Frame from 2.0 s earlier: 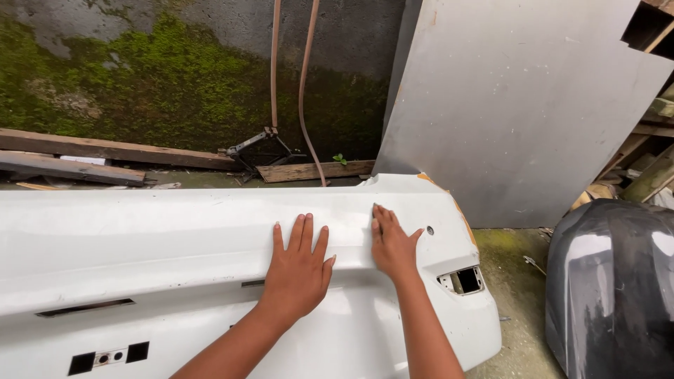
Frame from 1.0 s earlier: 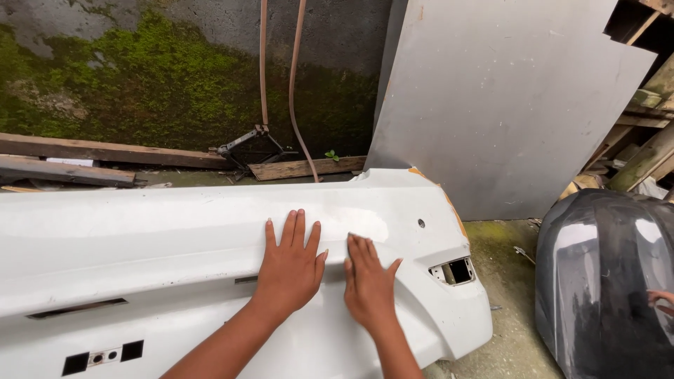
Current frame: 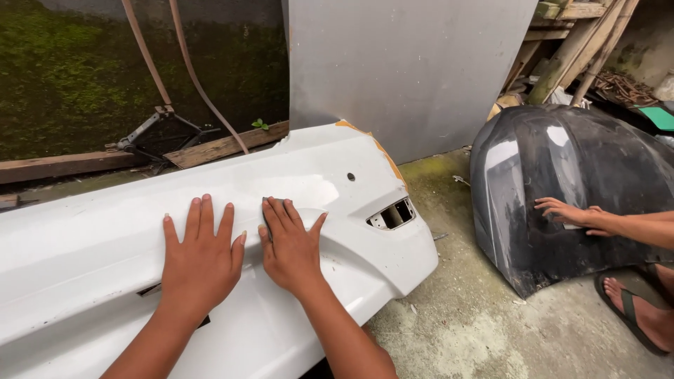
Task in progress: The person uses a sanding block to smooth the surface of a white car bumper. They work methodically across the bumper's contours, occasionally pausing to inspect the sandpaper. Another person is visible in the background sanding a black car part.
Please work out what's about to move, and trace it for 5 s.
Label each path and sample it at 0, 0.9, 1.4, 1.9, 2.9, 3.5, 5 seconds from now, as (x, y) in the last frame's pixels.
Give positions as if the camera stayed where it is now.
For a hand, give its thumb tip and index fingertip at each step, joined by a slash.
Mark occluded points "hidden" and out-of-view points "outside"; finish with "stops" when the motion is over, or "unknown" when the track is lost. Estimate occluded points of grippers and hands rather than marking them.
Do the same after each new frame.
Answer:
dark gray folded sandpaper: (272, 215) (294, 268) (315, 254) (297, 275) (285, 277) (288, 277) (297, 281)
left hand: (243, 236)/(230, 210) (283, 262)/(286, 253) (317, 259)/(319, 242) (298, 287)/(311, 255) (282, 309)/(292, 241) (289, 283)/(260, 220) (250, 268)/(282, 258)
right hand: (261, 226)/(264, 205) (325, 254)/(302, 252) (332, 258)/(327, 255) (313, 269)/(303, 266) (300, 274)/(291, 267) (319, 277)/(301, 263) (338, 273)/(310, 268)

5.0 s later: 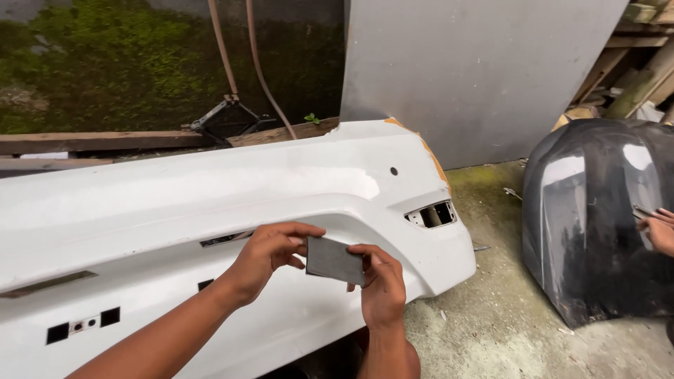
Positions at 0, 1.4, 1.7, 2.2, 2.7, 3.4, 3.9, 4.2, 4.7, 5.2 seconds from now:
dark gray folded sandpaper: (335, 260) (319, 263) (330, 248) (319, 244) (331, 252) (367, 230) (234, 246) (231, 245) (246, 178) (171, 171)
left hand: (296, 240)/(325, 237) (317, 243)/(322, 247) (321, 240)/(324, 221) (312, 232)/(314, 224) (324, 248)/(333, 230) (251, 195)/(256, 179) (150, 195)/(130, 168) (145, 191)/(127, 171) (147, 192)/(131, 169) (128, 190)/(130, 170)
right hand: (374, 260)/(348, 252) (343, 257)/(341, 261) (357, 255)/(353, 259) (327, 263)/(323, 265) (348, 251)/(342, 254) (383, 245)/(389, 247) (239, 239)/(246, 232) (239, 233)/(242, 230) (249, 166)/(255, 161) (161, 169)/(173, 154)

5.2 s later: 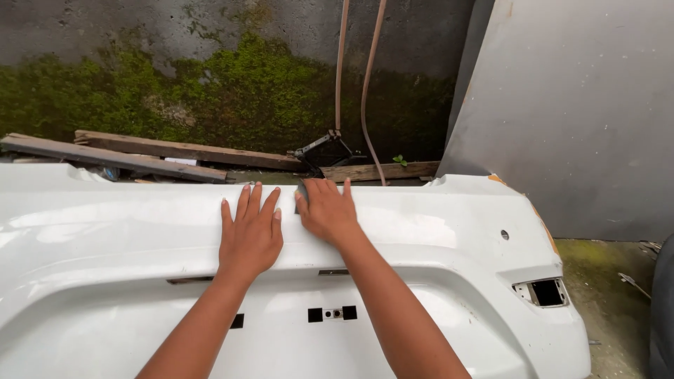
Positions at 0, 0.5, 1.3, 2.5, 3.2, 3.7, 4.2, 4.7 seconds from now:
dark gray folded sandpaper: (303, 198) (318, 196) (300, 206) (304, 264) (312, 245) (290, 206) (316, 273) (429, 260)
left hand: (277, 212)/(277, 193) (278, 215)/(277, 195) (280, 215)/(278, 195) (278, 217)/(276, 197) (279, 218)/(277, 198) (277, 215)/(279, 195) (276, 215)/(276, 194) (280, 267)/(284, 249)
right hand: (299, 196)/(306, 183) (314, 195)/(324, 187) (299, 215)/(307, 192) (302, 284)/(303, 243) (333, 263)/(313, 231) (306, 216)/(289, 193) (340, 299)/(312, 260) (435, 291)/(433, 246)

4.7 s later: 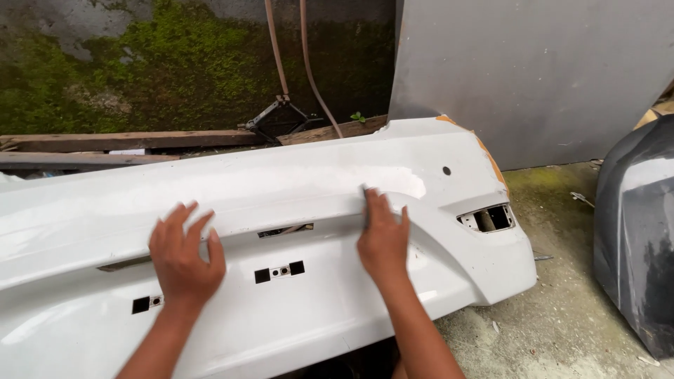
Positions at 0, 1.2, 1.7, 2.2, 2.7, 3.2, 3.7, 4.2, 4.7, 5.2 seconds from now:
dark gray folded sandpaper: (368, 205) (428, 260) (386, 237) (403, 244) (412, 250) (416, 222) (400, 207) (358, 214) (357, 216) (368, 255)
left hand: (210, 233)/(210, 215) (275, 269)/(284, 252) (365, 284)/(372, 256) (365, 279)/(365, 242) (363, 278)/(365, 237) (364, 275)/(365, 231) (349, 265)/(343, 219) (351, 266)/(344, 221) (347, 265)/(349, 230) (350, 262)/(347, 240)
right hand: (377, 233)/(369, 191) (429, 268)/(431, 253) (392, 266)/(380, 236) (399, 271)/(398, 240) (423, 286)/(406, 248) (407, 258)/(408, 218) (397, 240)/(393, 204) (357, 260)/(350, 214) (371, 236)/(359, 218) (378, 252)/(375, 251)

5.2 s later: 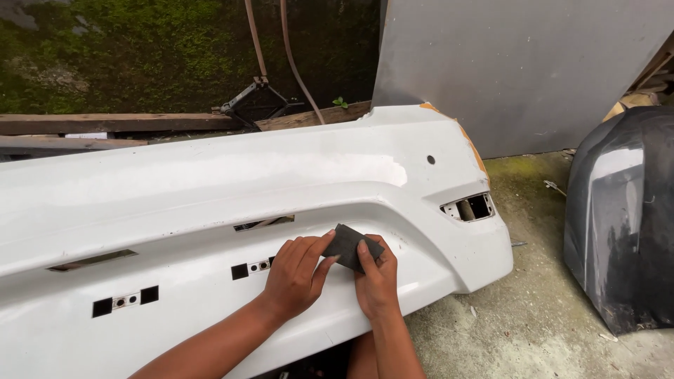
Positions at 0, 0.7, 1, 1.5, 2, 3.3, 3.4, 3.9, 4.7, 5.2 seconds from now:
dark gray folded sandpaper: (353, 248) (333, 258) (335, 262) (328, 274) (325, 271) (332, 251) (333, 249) stops
left hand: (334, 256)/(331, 234) (314, 246)/(320, 226) (321, 259)/(319, 224) (329, 289)/(342, 255) (332, 288)/(336, 257) (335, 262)/(310, 229) (334, 261)/(310, 228) (323, 252)/(318, 221) (334, 273)/(341, 236) (321, 254)/(332, 229)
right hand: (363, 244)/(360, 243) (344, 255)/(349, 249) (346, 259)/(350, 252) (338, 264)/(339, 258) (335, 264)/(335, 257) (343, 257)/(344, 254) (346, 256)/(348, 254) (344, 261)/(350, 261) (351, 254)/(340, 256) (352, 250)/(351, 253)

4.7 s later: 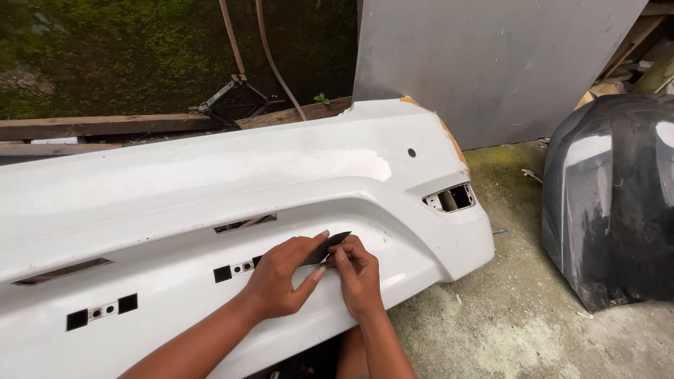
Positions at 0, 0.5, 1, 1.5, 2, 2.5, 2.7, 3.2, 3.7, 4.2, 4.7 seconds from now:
dark gray folded sandpaper: (326, 248) (324, 250) (324, 254) (328, 261) (330, 262) (334, 256) (334, 254) (336, 257) (339, 260) (343, 211) (250, 226)
left hand: (322, 271)/(327, 234) (308, 253)/(317, 228) (305, 254)/(321, 233) (313, 258)/(324, 239) (311, 252)/(315, 243) (316, 254)/(319, 228) (330, 279)/(316, 227) (330, 277)/(323, 232) (328, 271)/(323, 231) (217, 195)/(203, 176) (212, 200)/(192, 178)
right hand: (338, 251)/(327, 254) (339, 248)/(338, 250) (336, 251)/(344, 266) (334, 250)/(333, 251) (332, 256)/(338, 262) (349, 244)/(336, 239) (350, 244)/(341, 239) (348, 249)/(347, 237) (343, 263)/(342, 229) (343, 216)/(343, 190) (273, 254)/(240, 213)

